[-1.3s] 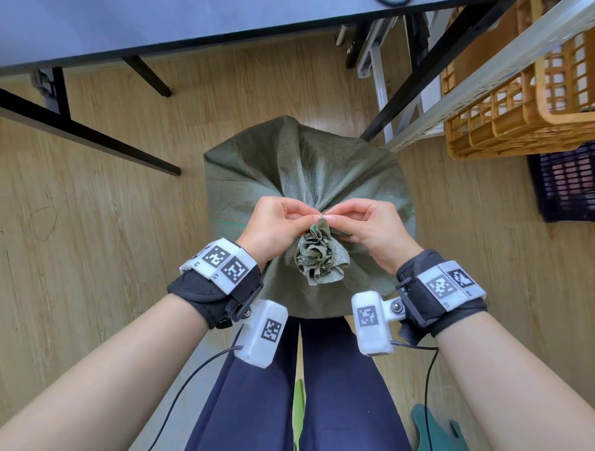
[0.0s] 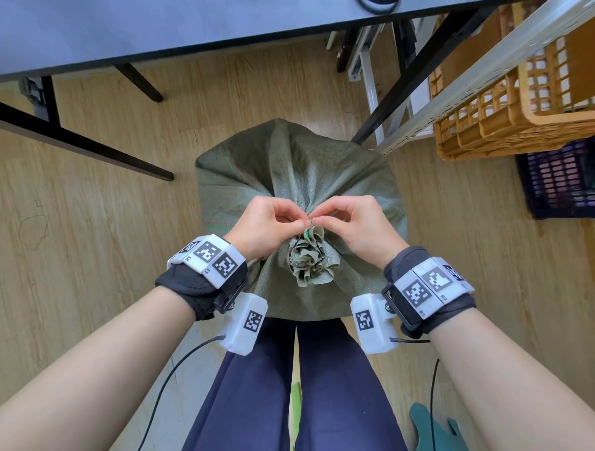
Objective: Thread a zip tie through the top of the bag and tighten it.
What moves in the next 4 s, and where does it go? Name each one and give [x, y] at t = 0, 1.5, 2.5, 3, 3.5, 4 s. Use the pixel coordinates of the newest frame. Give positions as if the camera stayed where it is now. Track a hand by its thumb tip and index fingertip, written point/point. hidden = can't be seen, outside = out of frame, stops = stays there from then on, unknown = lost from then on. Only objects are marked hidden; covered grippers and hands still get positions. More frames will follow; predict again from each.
green woven bag: [301, 212] [301, 212] [287, 211] [287, 208] [289, 211] [293, 209]
white zip tie: [310, 219] [301, 212] [291, 225] [291, 221] [291, 222] [300, 218]
left hand: [311, 220]/[309, 223] [299, 211]/[299, 215] [283, 249]/[276, 255] [303, 238]/[292, 219] [280, 241]/[298, 241] [299, 234]/[285, 224]
right hand: [313, 220]/[310, 218] [317, 203]/[311, 207] [302, 220]/[295, 222] [294, 217]/[291, 218] [297, 215]/[294, 217] [307, 212]/[305, 215]

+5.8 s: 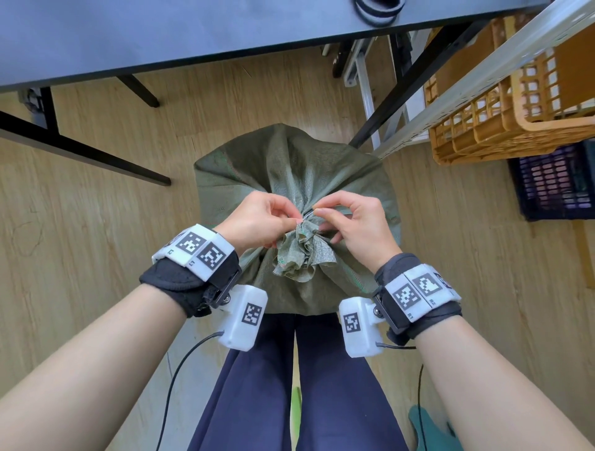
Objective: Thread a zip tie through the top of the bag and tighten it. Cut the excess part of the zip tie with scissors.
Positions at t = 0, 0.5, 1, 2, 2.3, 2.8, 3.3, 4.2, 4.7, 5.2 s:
black-handled scissors: [377, 9] [377, 9] outside [376, 190] [357, 229] [352, 208] [325, 207] [327, 201] [317, 43] outside
white zip tie: [306, 216] [305, 212] [306, 213] [299, 207] [295, 203] [295, 193] [292, 196] [294, 214] stops
short white zip tie tail: hidden hidden hidden hidden hidden hidden hidden [282, 144] outside outside
left hand: [301, 218]/[302, 225] [306, 212]/[302, 221] [306, 209]/[302, 215] [300, 194]/[289, 197] [298, 183]/[288, 186] [300, 172]/[289, 174] [306, 173]/[300, 174] [283, 123]/[275, 122] outside [177, 14]/outside
right hand: [317, 210]/[315, 211] [351, 134]/[349, 132] outside [370, 225]/[395, 210] [350, 255]/[386, 244] [348, 234]/[383, 221] [318, 222]/[349, 225] [329, 227]/[354, 218] [333, 67]/[344, 51] [312, 24]/[321, 14]

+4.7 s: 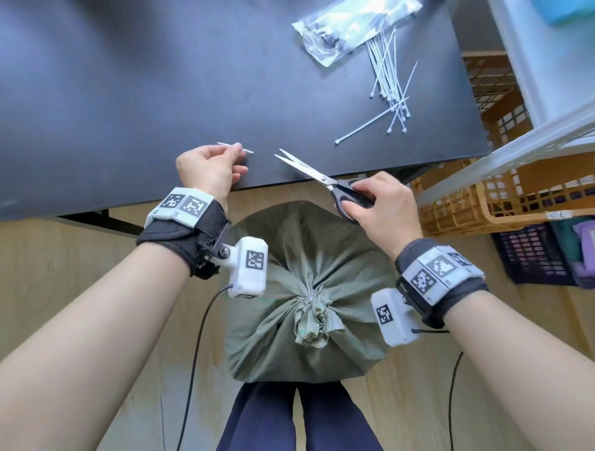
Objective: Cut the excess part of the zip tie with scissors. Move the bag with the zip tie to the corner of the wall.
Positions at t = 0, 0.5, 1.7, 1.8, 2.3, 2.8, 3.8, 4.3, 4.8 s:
green woven bag: [310, 293] [310, 293] [307, 293] [306, 294] [303, 293] [303, 293] [306, 326] [228, 408] [13, 450]
black-handled scissors: [332, 184] [315, 153] [317, 158] stops
left hand: [238, 144]/[239, 150] [236, 163]/[232, 153] [305, 323]/[308, 325] [304, 326]/[307, 328] [302, 319]/[305, 323] [293, 306]/[300, 306] [298, 339]/[310, 338] [143, 439]/[151, 440] outside
right hand: [343, 199]/[350, 186] [328, 169]/[333, 160] [313, 329]/[301, 298] [316, 323]/[301, 296] [313, 318]/[298, 300] [310, 319]/[306, 283] [316, 329]/[314, 320] [174, 410]/[176, 365] outside

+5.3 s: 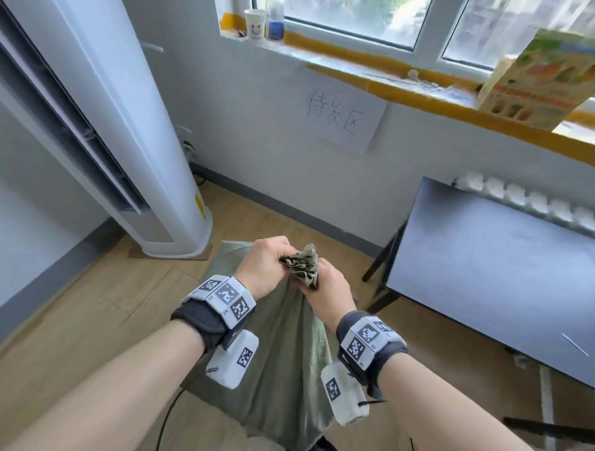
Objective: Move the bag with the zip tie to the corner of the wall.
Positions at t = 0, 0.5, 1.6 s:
green woven bag: [277, 335] [268, 222] [286, 175]
left hand: [289, 262]/[298, 264] [268, 180]/[272, 180] [288, 165]/[293, 165]
right hand: [294, 276]/[297, 266] [275, 193]/[282, 194] [297, 177]/[297, 170]

